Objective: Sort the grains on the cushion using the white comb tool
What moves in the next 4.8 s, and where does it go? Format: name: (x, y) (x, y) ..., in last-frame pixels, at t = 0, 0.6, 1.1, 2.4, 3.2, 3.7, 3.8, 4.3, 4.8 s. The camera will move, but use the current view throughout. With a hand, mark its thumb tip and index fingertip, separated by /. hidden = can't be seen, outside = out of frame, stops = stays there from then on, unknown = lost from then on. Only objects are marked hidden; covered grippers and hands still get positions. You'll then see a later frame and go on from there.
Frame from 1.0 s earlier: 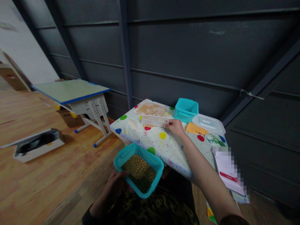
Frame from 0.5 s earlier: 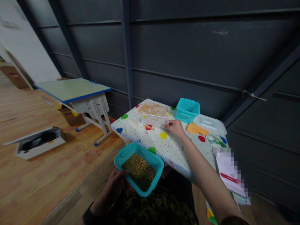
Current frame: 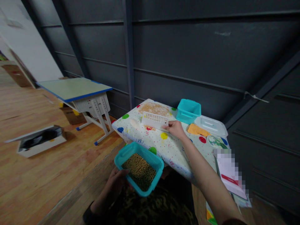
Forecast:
white slotted comb tool: (155, 121) (158, 121) (158, 122) (161, 125) (170, 137) (169, 141) (169, 141) (169, 145) (168, 148)
left hand: (130, 170)/(127, 181) (128, 168)/(126, 180) (127, 167)/(126, 178) (130, 168)/(130, 175) (132, 166)/(130, 177) (132, 166)/(129, 177) (131, 166)/(129, 177) stops
right hand: (163, 127)/(165, 130) (166, 129)/(167, 127) (166, 130)/(166, 127) (168, 132)/(168, 128) (176, 145)/(176, 142) (174, 150)/(174, 146) (174, 151)/(174, 147) (174, 154)/(174, 150) (173, 157)/(173, 153)

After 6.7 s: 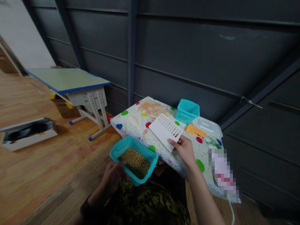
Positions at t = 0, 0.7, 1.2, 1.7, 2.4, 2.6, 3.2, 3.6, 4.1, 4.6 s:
white slotted comb tool: (165, 131) (160, 137) (161, 143) (160, 140) (184, 130) (178, 131) (169, 126) (166, 125) (164, 123) (159, 124)
right hand: (168, 139)/(168, 136) (164, 145)/(164, 141) (165, 152)/(165, 149) (164, 149)/(165, 146) (187, 139)/(187, 138) (182, 140)/(181, 139) (173, 133)/(172, 132) (171, 134)/(170, 134) (169, 131)/(168, 134) (166, 132)/(166, 136)

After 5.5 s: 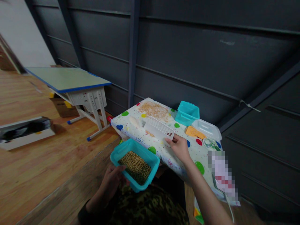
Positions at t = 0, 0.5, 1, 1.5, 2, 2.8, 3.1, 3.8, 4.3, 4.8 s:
white slotted comb tool: (159, 130) (166, 136) (164, 140) (162, 146) (162, 140) (164, 138) (177, 117) (167, 113) (164, 114) (161, 116)
right hand: (166, 138)/(165, 139) (169, 143)/(177, 133) (167, 147)/(177, 135) (166, 155)/(175, 141) (166, 146)/(175, 134) (170, 146)/(178, 134) (180, 124)/(181, 122) (171, 121)/(170, 119) (170, 120)/(169, 121) (168, 121)/(166, 122)

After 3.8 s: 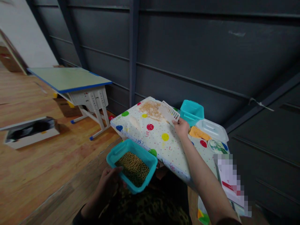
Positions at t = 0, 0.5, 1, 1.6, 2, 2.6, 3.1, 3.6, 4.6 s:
white slotted comb tool: (169, 113) (166, 114) (162, 116) (159, 117) (157, 113) (165, 116) (165, 113) (161, 115) (153, 116)
right hand: (173, 121)/(173, 119) (172, 120)/(171, 121) (170, 121)/(168, 122) (168, 122)/(166, 122) (161, 122)/(162, 119) (170, 122)/(170, 119) (172, 119)/(171, 119) (168, 120)/(167, 121) (163, 120)/(161, 121)

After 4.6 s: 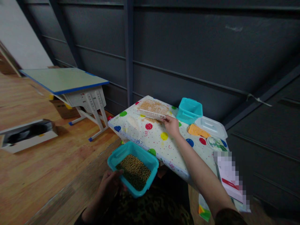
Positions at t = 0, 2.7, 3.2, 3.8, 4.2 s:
white slotted comb tool: (152, 115) (160, 119) (158, 115) (157, 115) (156, 117)
right hand: (162, 119)/(160, 120) (167, 125)/(167, 126) (165, 120)/(165, 122) (165, 121)/(164, 121) (163, 122)/(163, 122)

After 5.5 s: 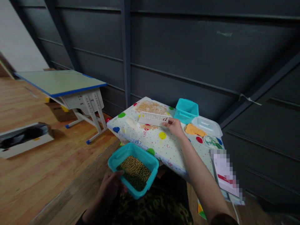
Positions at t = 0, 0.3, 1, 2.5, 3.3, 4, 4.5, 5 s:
white slotted comb tool: (154, 119) (154, 121) (154, 124) (155, 125) (154, 125) (154, 127) (154, 127) (157, 129)
right hand: (162, 124)/(161, 123) (162, 125)/(161, 124) (162, 127)/(162, 125) (163, 129)/(164, 126) (163, 131)/(162, 127) (163, 132)/(163, 129) (163, 132)/(162, 129) (165, 135)/(165, 124)

